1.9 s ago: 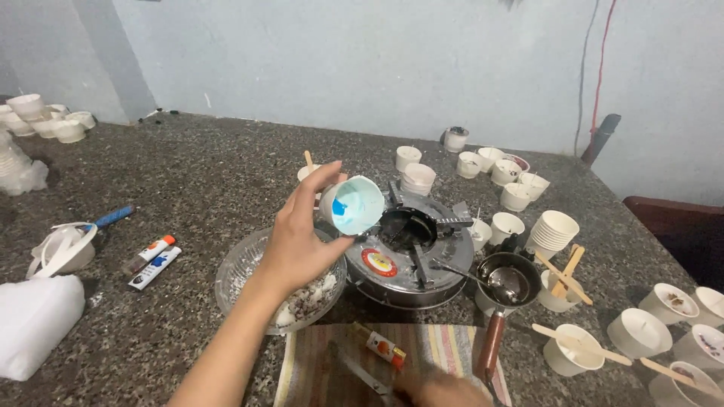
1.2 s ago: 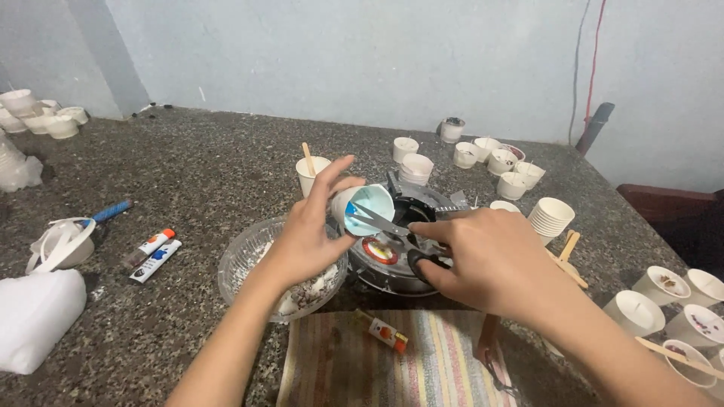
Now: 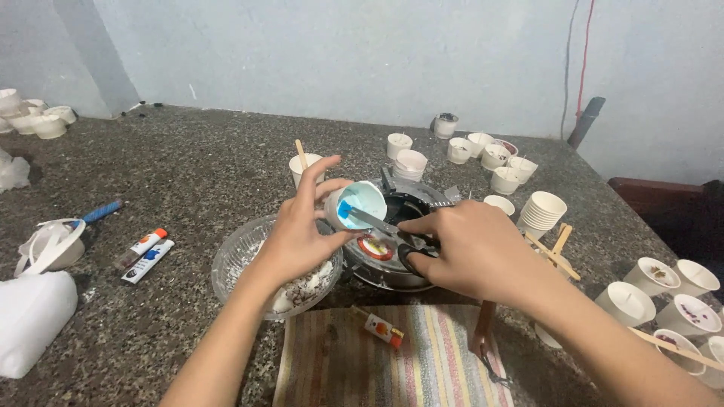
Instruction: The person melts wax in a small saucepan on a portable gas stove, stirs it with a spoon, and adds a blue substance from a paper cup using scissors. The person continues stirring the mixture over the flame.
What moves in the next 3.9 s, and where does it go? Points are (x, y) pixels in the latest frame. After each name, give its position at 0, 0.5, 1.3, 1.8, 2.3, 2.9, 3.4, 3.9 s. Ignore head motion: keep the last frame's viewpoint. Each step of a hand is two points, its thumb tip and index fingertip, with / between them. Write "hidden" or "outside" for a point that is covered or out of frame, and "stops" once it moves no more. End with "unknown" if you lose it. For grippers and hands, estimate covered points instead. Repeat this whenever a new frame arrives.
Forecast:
paper cup with blue contents: (356, 206) (357, 206) (363, 219) (364, 221) (351, 204) (258, 178) (290, 172) (377, 214)
black-handled scissors: (398, 234) (402, 229) (408, 243) (404, 244) (411, 225) (434, 226) (444, 224) (430, 231)
small blue chunk: (344, 209) (357, 218) (359, 222) (361, 223) (360, 192) (385, 187) (395, 182) (379, 211)
left hand: (357, 240)/(336, 160) (359, 243)/(339, 163) (348, 251)/(358, 181) (346, 246)/(363, 182) (353, 242)/(329, 169) (272, 199)/(248, 155) (301, 201)/(285, 140) (371, 245)/(375, 177)
right hand: (421, 254)/(414, 228) (427, 250)/(418, 226) (432, 266)/(426, 239) (426, 267)/(422, 243) (444, 250)/(426, 230) (450, 259)/(441, 234) (466, 253)/(450, 229) (458, 261)/(447, 229)

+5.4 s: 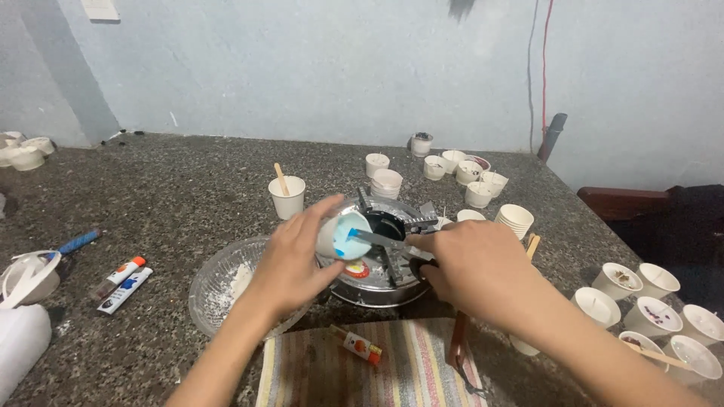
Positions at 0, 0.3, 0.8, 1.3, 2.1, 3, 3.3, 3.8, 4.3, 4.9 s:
paper cup with blue contents: (345, 236) (272, 197) (256, 213) (239, 228) stops
black-handled scissors: (405, 249) (419, 231) (428, 248) (438, 248) (440, 228) (421, 242) (425, 239) (406, 320) (394, 363) (394, 363)
lighter with orange top: (358, 345) (358, 345) (358, 345) (376, 352) (375, 201) (347, 213) (326, 215) (317, 245) (344, 341) (344, 366)
small saucepan with wooden handle: (460, 328) (460, 328) (460, 328) (460, 328) (460, 328) (460, 328) (460, 328) (460, 328) (460, 328) (479, 263)
metal spoon: hidden (434, 270) (434, 270) (434, 270) (434, 270) (434, 270) (434, 270) (434, 270) (434, 270) (453, 263)
small blue chunk: (353, 233) (369, 208) (381, 224) (396, 225) (397, 197) (385, 234) hidden hidden hidden hidden
left hand: (342, 266)/(344, 198) (283, 217)/(261, 168) (283, 213)/(269, 192) (376, 365)/(368, 346) (374, 187)/(376, 220) (338, 176)/(359, 217) (321, 181)/(340, 222) (322, 239)/(338, 250) (357, 356)/(337, 355) (374, 319)/(350, 312)
right hand: (434, 269)/(424, 249) (449, 256)/(442, 233) (447, 270)/(436, 243) (464, 276)/(456, 249) (456, 252)/(451, 226) (437, 254)/(431, 242) (443, 254)/(438, 238) (427, 349)/(427, 352) (440, 350)/(449, 319) (458, 319)/(467, 306)

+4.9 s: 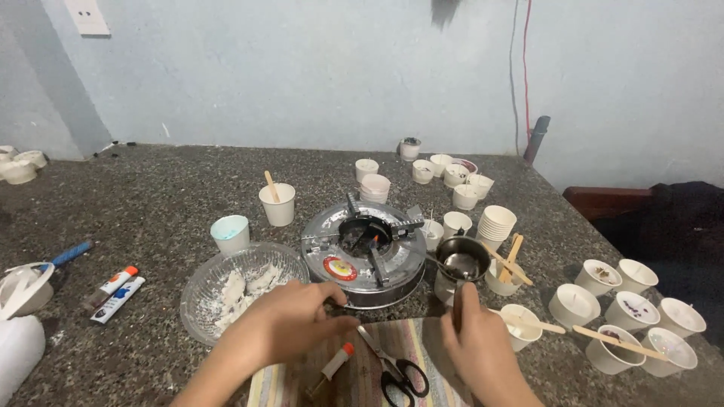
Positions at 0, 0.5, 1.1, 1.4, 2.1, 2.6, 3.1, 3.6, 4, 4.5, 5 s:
small saucepan with wooden handle: (462, 261) (407, 194) (375, 214) (372, 217) stops
metal spoon: (437, 262) (377, 203) (373, 212) (374, 210) (370, 216) (372, 219) (364, 221) (363, 221) (355, 214) (362, 220) (363, 222)
left hand: (361, 318)/(339, 313) (390, 217)/(367, 192) (385, 199)/(388, 213) (380, 195)/(385, 215) (377, 202)/(381, 208) (379, 206)/(380, 229) (378, 200)/(367, 225) (374, 203)/(371, 217) (357, 183)/(357, 201) (368, 189)/(371, 215) (374, 192)/(366, 218)
right hand: (445, 317)/(454, 305) (417, 258)/(433, 250) (402, 261)/(408, 250) (403, 259)/(413, 275) (403, 265)/(414, 267) (402, 263)/(413, 265) (403, 263)/(415, 264) (404, 263)/(416, 267) (407, 261)/(416, 264) (406, 255)/(411, 266) (406, 256)/(409, 259)

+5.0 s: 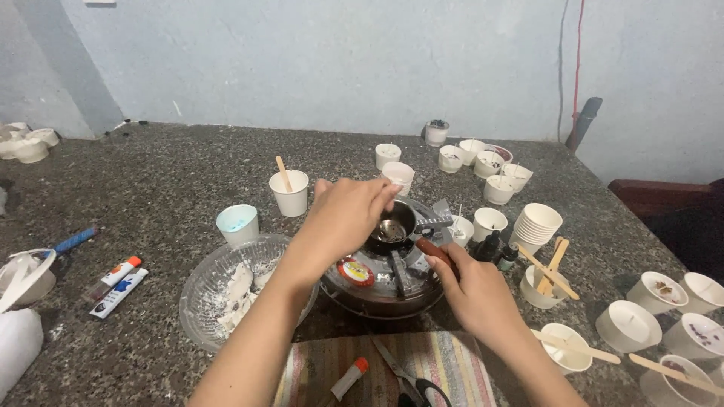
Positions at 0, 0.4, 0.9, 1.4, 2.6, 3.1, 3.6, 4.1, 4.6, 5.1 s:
left hand: (398, 186)/(387, 215) (397, 191)/(387, 215) (401, 190)/(399, 205) (404, 197)/(407, 217) (406, 198)/(406, 225) (396, 192)/(389, 217) (395, 188)/(390, 209) (401, 198)/(403, 215) (402, 201)/(402, 223) (393, 193)/(388, 213)

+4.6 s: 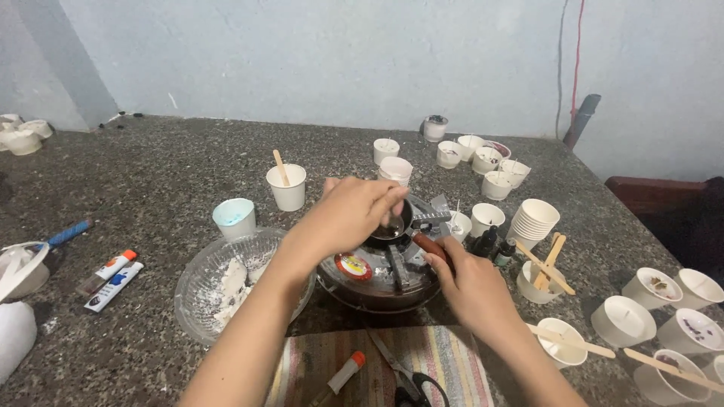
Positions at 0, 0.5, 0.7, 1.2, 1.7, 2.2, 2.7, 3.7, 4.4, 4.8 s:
left hand: (401, 196)/(401, 218) (392, 187)/(387, 207) (399, 190)/(402, 201) (404, 194)/(403, 217) (401, 194)/(397, 212) (395, 186)/(389, 203) (399, 192)/(404, 202) (399, 188)/(389, 218) (401, 191)/(403, 214) (402, 195)/(405, 214)

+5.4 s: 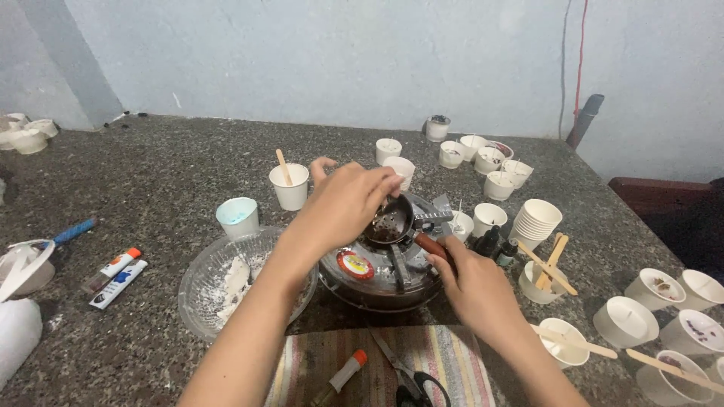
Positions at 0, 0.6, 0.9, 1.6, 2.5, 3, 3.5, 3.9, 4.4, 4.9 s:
black-handled scissors: (402, 367) (402, 367) (402, 367) (402, 367) (402, 367) (411, 342) (423, 310) (435, 276) (368, 200) (384, 204)
small saucepan with wooden handle: (388, 219) (388, 217) (389, 214) (391, 213) (401, 207) (398, 209) (401, 211) (400, 201) (409, 202) (423, 196)
left hand: (395, 180)/(395, 196) (371, 165)/(381, 191) (374, 152)/(381, 184) (380, 156)/(380, 186) (388, 182)/(372, 167) (421, 344)/(441, 319) (465, 400)/(461, 391) (458, 311)/(477, 305) (391, 178)/(365, 167) (416, 216)/(384, 190)
right hand: (431, 259)/(442, 262) (431, 256)/(436, 252) (433, 255)/(439, 251) (434, 254)/(440, 254) (448, 241)/(440, 251) (445, 237)/(439, 251) (448, 239)/(448, 257) (457, 252)/(445, 255) (455, 240)/(449, 254) (464, 234)/(457, 248)

